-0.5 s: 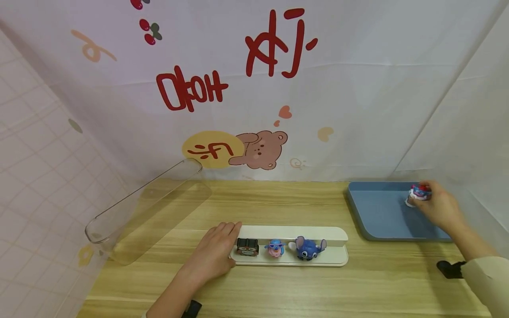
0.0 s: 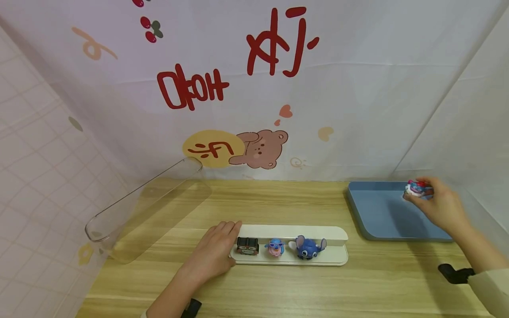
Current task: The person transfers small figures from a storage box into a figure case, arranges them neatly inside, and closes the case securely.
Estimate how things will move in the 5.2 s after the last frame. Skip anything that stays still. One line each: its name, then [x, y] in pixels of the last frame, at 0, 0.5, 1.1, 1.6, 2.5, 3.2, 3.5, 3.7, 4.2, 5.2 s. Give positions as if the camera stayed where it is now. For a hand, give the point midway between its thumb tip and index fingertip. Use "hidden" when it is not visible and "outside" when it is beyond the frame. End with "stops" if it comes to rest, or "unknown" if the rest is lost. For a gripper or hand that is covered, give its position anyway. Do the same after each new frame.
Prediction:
red, blue and white dessert figure: [417, 189] [413, 192] [401, 197] [390, 204] [363, 228] [349, 240] [344, 243] [342, 244] [339, 246] [336, 245]
right hand: [414, 190] [414, 194] [402, 201] [392, 209] [365, 231] [350, 243] [346, 246] [343, 248] [339, 249] [337, 246]

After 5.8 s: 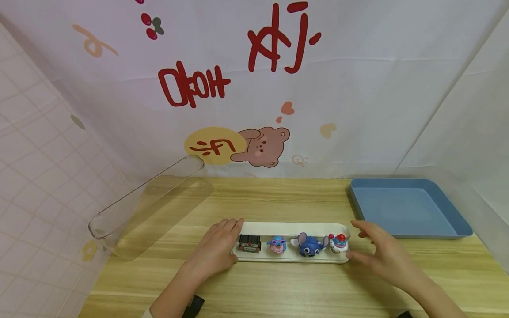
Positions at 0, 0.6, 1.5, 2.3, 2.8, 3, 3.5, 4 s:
left hand: [240, 241] [240, 240] [240, 241] [222, 220] [190, 200] [172, 197] [150, 200] [147, 204]
right hand: [351, 241] [355, 241] [348, 257] stops

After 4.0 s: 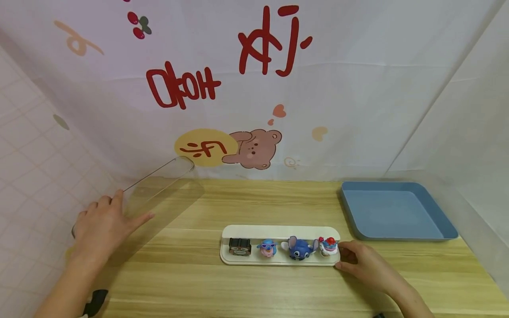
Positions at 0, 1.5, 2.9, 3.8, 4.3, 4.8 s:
clear plastic case cover: [140, 208] [162, 195] [226, 190] [271, 206] [280, 219] [285, 224]
left hand: [135, 206] [152, 198] [208, 192] [249, 204] [261, 211] [267, 216]

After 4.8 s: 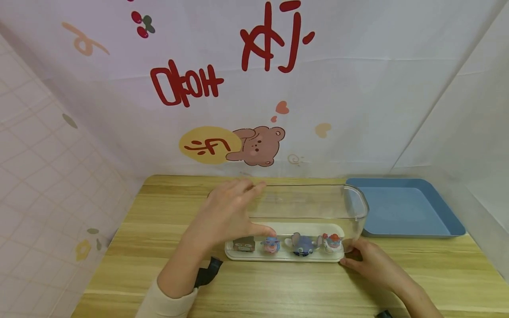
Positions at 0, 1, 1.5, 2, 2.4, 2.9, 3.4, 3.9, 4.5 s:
clear plastic case cover: [288, 220] [288, 225] [288, 226] [290, 227] [291, 229] [291, 230] stops
left hand: [270, 212] [275, 217] [276, 218] [280, 218] [280, 220] [280, 223] stops

